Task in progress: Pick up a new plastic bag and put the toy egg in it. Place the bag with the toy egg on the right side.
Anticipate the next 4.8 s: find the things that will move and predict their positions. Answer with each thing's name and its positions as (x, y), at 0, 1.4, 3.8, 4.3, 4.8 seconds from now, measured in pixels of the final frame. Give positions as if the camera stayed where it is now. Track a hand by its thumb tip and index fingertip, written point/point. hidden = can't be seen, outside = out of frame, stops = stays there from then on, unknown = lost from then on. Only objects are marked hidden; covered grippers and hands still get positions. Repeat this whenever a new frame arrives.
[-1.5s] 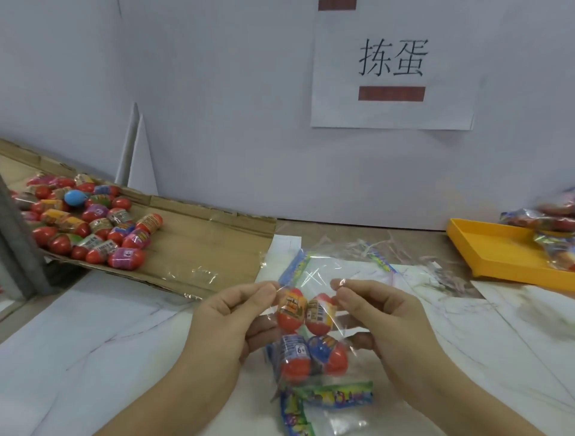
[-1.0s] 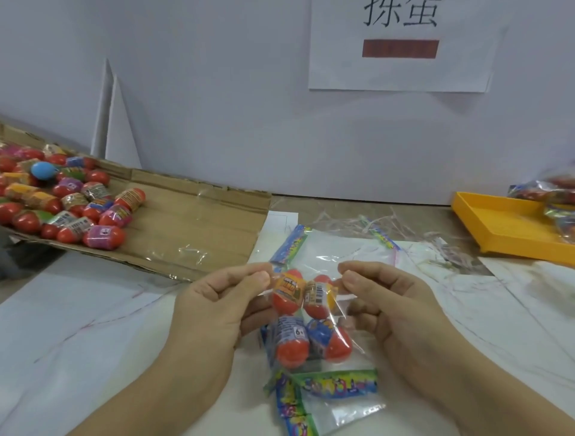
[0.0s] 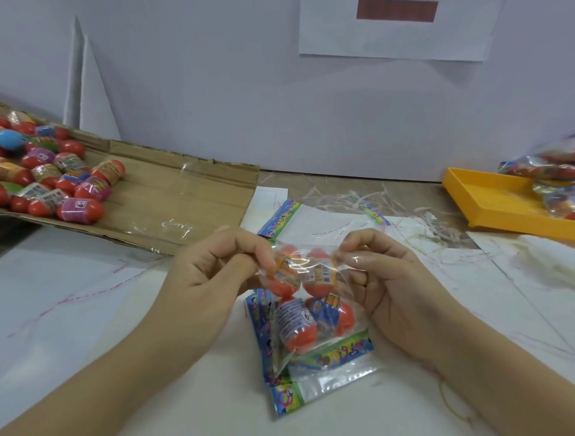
clear bag of four toy eggs: (313, 306) (304, 296) hidden hidden hidden
clear plastic bag with colorful header: hidden hidden (327, 274) (337, 204) (305, 293)
left hand: (259, 267)/(272, 273) (287, 300)/(278, 274) (310, 300)/(290, 306) (195, 201)/(242, 219) (178, 194)/(237, 205)
right hand: (341, 266)/(347, 254) (312, 276)/(299, 250) (357, 271)/(350, 265) (376, 214)/(363, 210) (400, 216)/(396, 216)

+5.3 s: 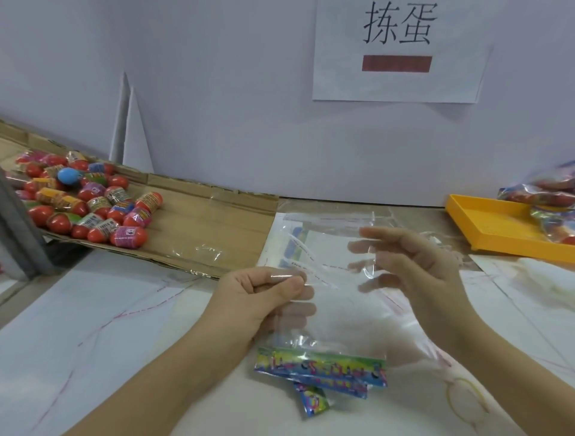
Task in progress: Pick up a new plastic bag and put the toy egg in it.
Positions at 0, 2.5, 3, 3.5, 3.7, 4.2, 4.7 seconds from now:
clear plastic bag with colorful header: (325, 301) (223, 276) (252, 246) (220, 224) (249, 253) (259, 276) (253, 282)
spare clear plastic bag with colorful header: (337, 319) hidden (365, 318) stops
red toy egg with magenta wrapper: (129, 237) (264, 167) (265, 217) (247, 257) (277, 202) (272, 225) (266, 210)
left hand: (303, 292)/(308, 286) (220, 230)/(228, 234) (222, 221)/(226, 221) (231, 223)/(253, 230) (251, 241)/(264, 243) (275, 260)/(277, 229) (282, 257)/(248, 185)
right hand: (372, 251)/(364, 227) (264, 170)/(252, 153) (248, 229)/(245, 211) (228, 275)/(222, 247) (277, 226)/(263, 173) (259, 225)/(270, 213) (278, 192)/(271, 206)

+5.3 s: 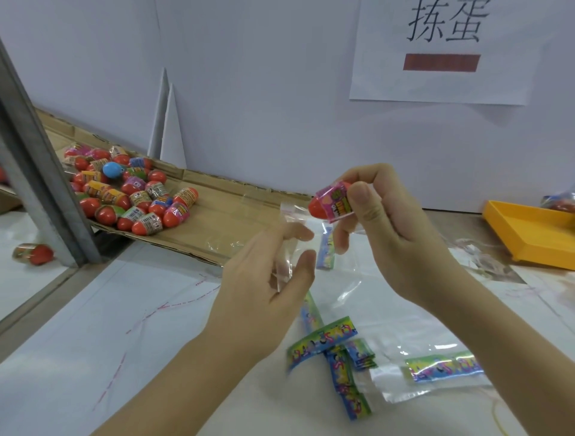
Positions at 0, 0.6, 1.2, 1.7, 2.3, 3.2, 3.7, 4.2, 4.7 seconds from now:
clear plastic bag with colorful header: (310, 283) (307, 277) (324, 251) (322, 262) (318, 250) (297, 248) (294, 255) (287, 252) (284, 254)
red toy egg with magenta wrapper: (332, 201) (305, 257) (316, 248) (304, 250) (318, 254) (300, 226) (310, 227) (312, 229) (375, 283)
left hand: (314, 251)/(321, 238) (290, 232)/(293, 223) (344, 290)/(302, 218) (321, 275)/(321, 261) (328, 286)/(318, 258) (294, 241)/(296, 233) (305, 249)/(300, 234) (302, 246)/(300, 237) (303, 247)/(294, 230)
right hand: (349, 180)/(334, 192) (311, 217)/(338, 138) (324, 222)/(316, 226) (306, 253)/(308, 222) (327, 234)/(324, 220) (344, 195)/(330, 209) (344, 248)/(322, 229) (335, 235)/(318, 223) (328, 240)/(323, 227)

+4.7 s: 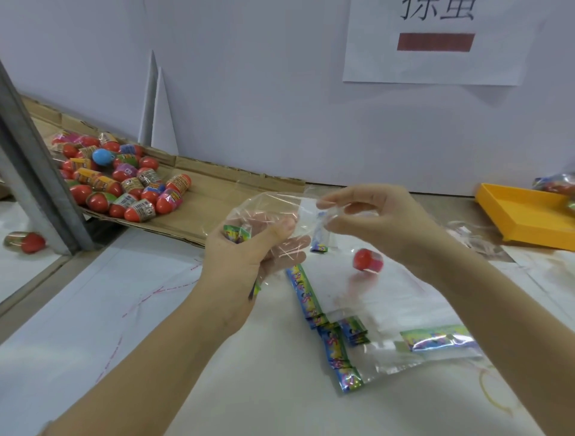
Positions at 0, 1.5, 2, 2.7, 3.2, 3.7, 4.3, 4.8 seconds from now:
clear plastic bag with colorful header: (277, 234) (293, 223) (302, 244) (307, 268) (271, 230) (240, 198) (336, 248) (336, 254)
red toy egg with magenta wrapper: (367, 261) (345, 193) (328, 212) (303, 253) (261, 222) (222, 193) (322, 250) (321, 260)
red toy egg with pink wrapper: (169, 200) (169, 200) (169, 200) (169, 200) (169, 200) (294, 167) (352, 183) (358, 193)
left hand: (295, 226)/(287, 210) (295, 239)/(290, 215) (247, 192)/(317, 222) (303, 236)/(325, 246) unknown
right hand: (321, 220)/(316, 207) (345, 191)/(344, 174) (341, 206)/(332, 198) (322, 201)/(292, 241) unknown

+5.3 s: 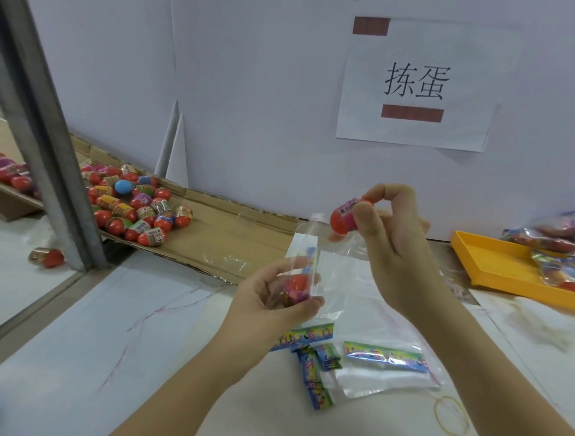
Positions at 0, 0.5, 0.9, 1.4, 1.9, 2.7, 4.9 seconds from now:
clear plastic bag with colorful header: (307, 286) (309, 280) (308, 278) (309, 279) (313, 279) (307, 285) (268, 264)
red toy egg with magenta wrapper: (297, 288) (294, 290) (293, 290) (288, 288) (293, 286) (288, 289) (259, 277)
red toy egg with pink wrapper: (349, 216) (341, 222) (336, 239) (321, 250) (323, 262) (316, 274) (287, 275)
red toy egg with orange wrapper: (183, 217) (183, 217) (183, 217) (183, 217) (183, 217) (183, 217) (282, 180)
left hand: (319, 311)/(315, 267) (313, 303)/(306, 266) (312, 305)/(305, 267) (313, 300)/(300, 256) (318, 298)/(315, 266) (305, 283)/(307, 250) (291, 286)/(278, 263)
right hand: (362, 207)/(356, 205) (349, 211)/(352, 210) (321, 236)/(337, 225) (322, 241)/(316, 234) (321, 244)/(328, 255) (306, 263)/(290, 247) (279, 169)/(286, 163)

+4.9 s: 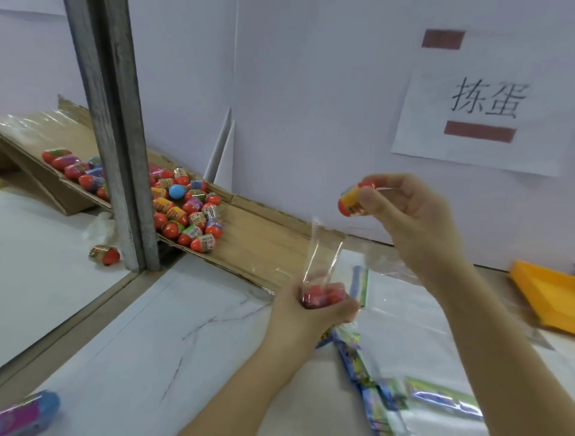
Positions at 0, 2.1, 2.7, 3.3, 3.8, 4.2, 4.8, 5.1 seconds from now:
clear plastic bag with colorful header: (323, 283) (335, 287) (352, 297) (351, 299) (344, 309) (342, 322) (343, 324) (324, 331)
red toy egg with magenta wrapper: (314, 297) (309, 297) (326, 304) (335, 324) (326, 335) (326, 346) (324, 346) (309, 346)
red toy egg with pink wrapper: (334, 295) (342, 313) (359, 321) (364, 326) (359, 336) (352, 349) (352, 350) (337, 353)
red toy egg with orange wrapper: (356, 200) (325, 275) (345, 282) (340, 278) (334, 287) (344, 303) (340, 304) (323, 307)
red toy egg with brown wrapper: (203, 244) (351, 155) (360, 252) (359, 292) (353, 299) (348, 315) (348, 312) (328, 319)
thin adhesive backing strip: hidden hidden hidden hidden (347, 238) (330, 249) (383, 243) (409, 270)
left hand: (349, 310)/(333, 283) (353, 287)/(348, 285) (368, 297)/(365, 284) (369, 284)/(364, 279) (324, 263)/(335, 250) (332, 267)/(341, 249) (320, 265)/(342, 257) (303, 272)/(325, 265)
right hand: (355, 188)/(361, 182) (343, 158)/(356, 131) (368, 258)/(359, 243) (357, 287)/(364, 278) (358, 249)/(357, 203) (339, 246)/(334, 247) (402, 229)/(401, 227) (409, 293)/(412, 293)

